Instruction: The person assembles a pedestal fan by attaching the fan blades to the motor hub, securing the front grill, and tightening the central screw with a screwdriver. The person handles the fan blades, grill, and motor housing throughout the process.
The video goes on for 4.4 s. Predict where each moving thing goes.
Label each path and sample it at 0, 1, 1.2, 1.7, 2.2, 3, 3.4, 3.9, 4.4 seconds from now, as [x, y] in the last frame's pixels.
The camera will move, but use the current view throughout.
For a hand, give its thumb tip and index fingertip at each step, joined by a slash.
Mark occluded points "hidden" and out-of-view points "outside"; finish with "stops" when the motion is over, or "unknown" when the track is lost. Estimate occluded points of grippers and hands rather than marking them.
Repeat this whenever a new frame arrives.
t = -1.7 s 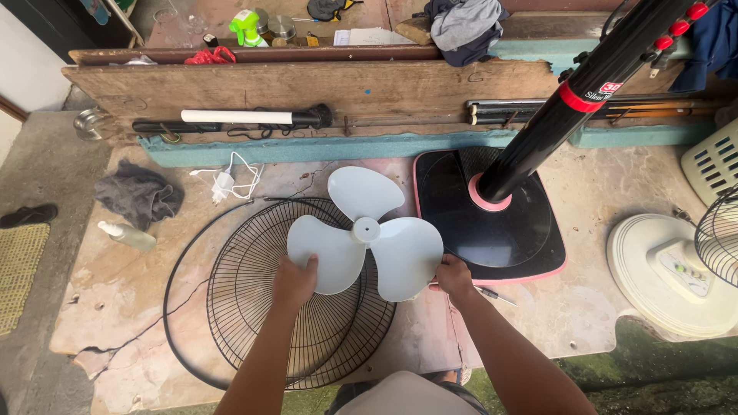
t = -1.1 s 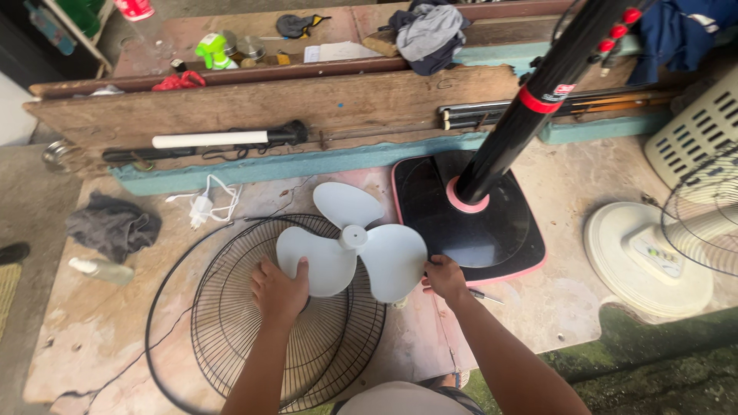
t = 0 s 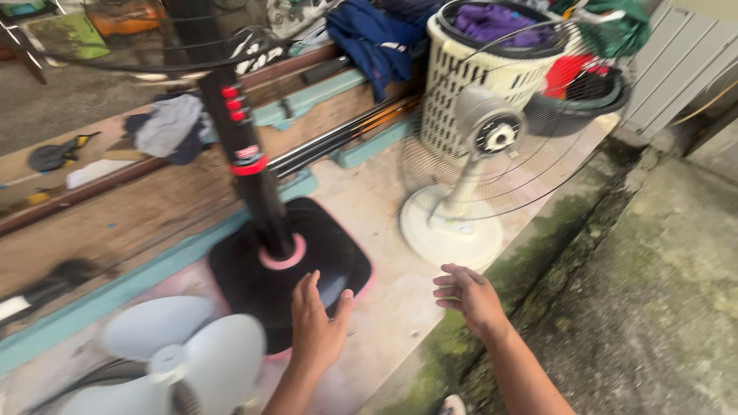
white plastic grill lock nut: [499, 137] [499, 137] [502, 135] [495, 140] [503, 136] [506, 134] [514, 130] [520, 120] [519, 121]
left hand: [348, 295]/[315, 272] [506, 138]/[494, 143] [510, 133]/[502, 121] [567, 40]/[560, 20] [535, 30]/[516, 39] [536, 31]/[514, 40] [540, 35]/[519, 37] [459, 108]/[461, 95] [460, 107]/[466, 88]
right hand: [454, 269]/[443, 268] [536, 139]/[511, 156] [530, 123]/[501, 153] [511, 120]/[493, 147] [517, 120]/[502, 147] [510, 120]/[504, 146] [515, 121]/[515, 149] [500, 135]/[524, 150] [502, 138]/[521, 149]

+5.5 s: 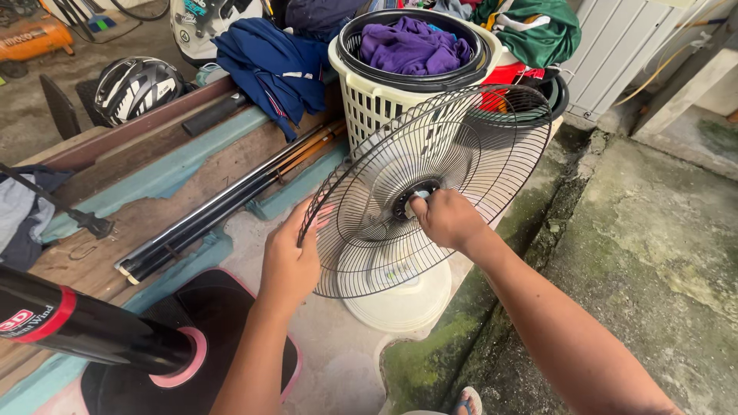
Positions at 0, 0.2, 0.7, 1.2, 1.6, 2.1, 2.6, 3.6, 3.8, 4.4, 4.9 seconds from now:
white plastic grill lock nut: [416, 202] [414, 201] [434, 197] [441, 192] [429, 174] [425, 171] [418, 171] hidden hidden [420, 169] [411, 170]
black wire rear fan grill: [421, 195] [419, 194] [424, 186] [424, 186] [422, 169] [426, 165] [417, 163] [414, 164] [410, 168] [405, 169] [403, 172]
left hand: [313, 225]/[320, 194] [310, 227]/[317, 194] [444, 263]/[402, 239] [465, 193]/[419, 202] [442, 179]/[415, 190] [438, 174]/[408, 198] [431, 178]/[410, 202] [406, 195]/[398, 193] [413, 196]/[403, 194] [429, 187]/[411, 193] [431, 179]/[421, 197]
right hand: [420, 208]/[418, 204] [415, 208]/[415, 205] [637, 112]/[610, 134] [501, 155]/[477, 173] [440, 164]/[420, 162] [416, 137]/[400, 136] [383, 129]/[371, 132] [383, 126]/[376, 129] [387, 131]/[372, 126] [383, 126]/[374, 128] [383, 124]/[373, 126]

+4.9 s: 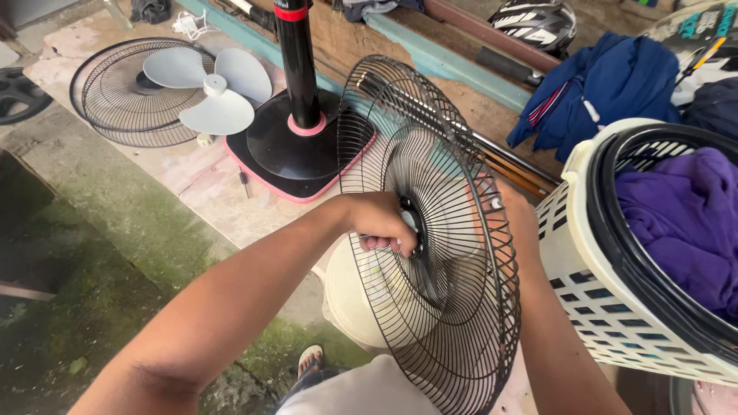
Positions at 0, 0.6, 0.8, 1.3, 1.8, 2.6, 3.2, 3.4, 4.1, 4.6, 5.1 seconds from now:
white plastic grill lock nut: [408, 221] [402, 219] [391, 218] [371, 237] [376, 232] [360, 231] [363, 226] [354, 222] [362, 228] [362, 221] [368, 225]
black wire rear fan grill: [424, 227] [421, 227] [413, 238] stops
left hand: [410, 254]/[393, 249] [407, 237]/[385, 222] [394, 235]/[370, 218] [375, 253]/[350, 235] [374, 249]/[357, 233] [363, 218]/[344, 241] [357, 216]/[349, 240] [345, 205]/[345, 226] [362, 213]/[351, 240] [364, 212]/[344, 219] [365, 212]/[358, 238]
right hand: [474, 185]/[479, 181] [482, 200]/[496, 181] [605, 291]/[591, 284] [375, 279]/[378, 271] [382, 254]/[366, 245] [366, 230]/[353, 241] [357, 213]/[350, 250] [362, 216]/[350, 251] [361, 224]/[348, 245] [346, 213]/[361, 244] [360, 217]/[348, 248]

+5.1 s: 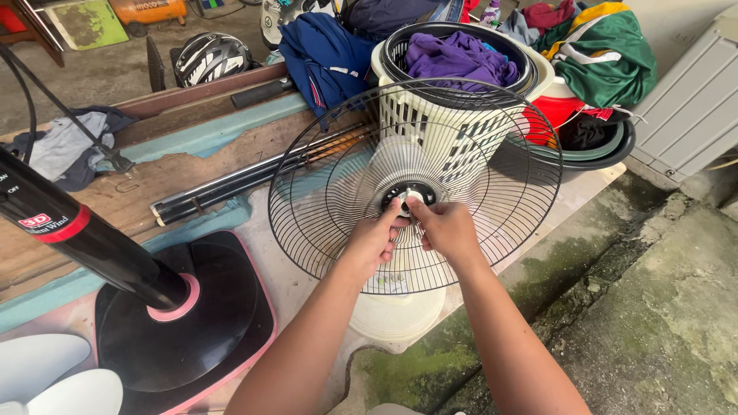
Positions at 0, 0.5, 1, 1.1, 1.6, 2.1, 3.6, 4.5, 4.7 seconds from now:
left hand: [397, 203]/[405, 226] [398, 197]/[401, 221] [398, 201]/[405, 226] [399, 195]/[400, 222] [393, 197]/[400, 219] [397, 197]/[403, 216] [404, 188]/[403, 217] [398, 198]/[408, 223] [395, 204]/[413, 224]
right hand: [410, 199]/[421, 228] [409, 203]/[423, 217] [415, 188]/[431, 206] [407, 191]/[426, 203] [421, 200]/[423, 220] [421, 197]/[428, 202] [428, 194]/[424, 183] [429, 205]/[429, 198] [424, 207]/[426, 200]

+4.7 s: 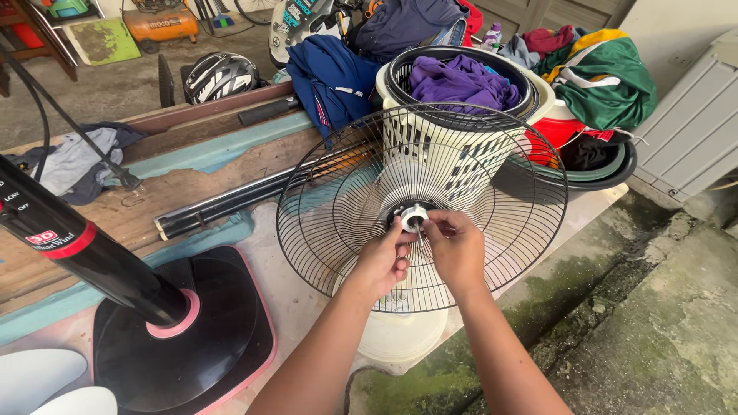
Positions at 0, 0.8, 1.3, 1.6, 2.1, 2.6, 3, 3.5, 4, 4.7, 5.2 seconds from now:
left hand: [397, 220]/[415, 240] [403, 214]/[421, 236] [410, 202]/[413, 236] [411, 203]/[412, 235] [399, 210]/[424, 241] [400, 213]/[393, 223] [406, 214]/[406, 209] [407, 205]/[408, 227] [402, 217]/[413, 229] [419, 204]/[420, 234] [411, 202]/[416, 237]
right hand: [426, 223]/[428, 216] [430, 218]/[432, 215] [426, 213]/[421, 206] [431, 213]/[427, 205] [428, 221]/[429, 220] [427, 216]/[431, 211] [429, 211]/[432, 218] [433, 211]/[431, 206] [430, 224]/[431, 215] [434, 211]/[426, 205] [451, 215]/[449, 204]

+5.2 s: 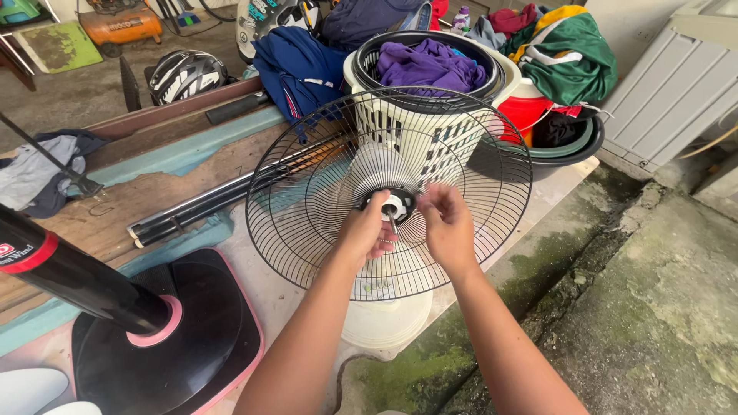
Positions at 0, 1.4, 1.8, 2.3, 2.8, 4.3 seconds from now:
white plastic grill lock nut: [391, 209] [392, 267] [325, 368] outside outside outside
left hand: [385, 193]/[393, 228] [376, 266]/[378, 265] [322, 368]/[325, 368] outside outside outside
right hand: [425, 204]/[423, 194] [405, 270]/[401, 258] [342, 357]/[333, 356] outside outside outside

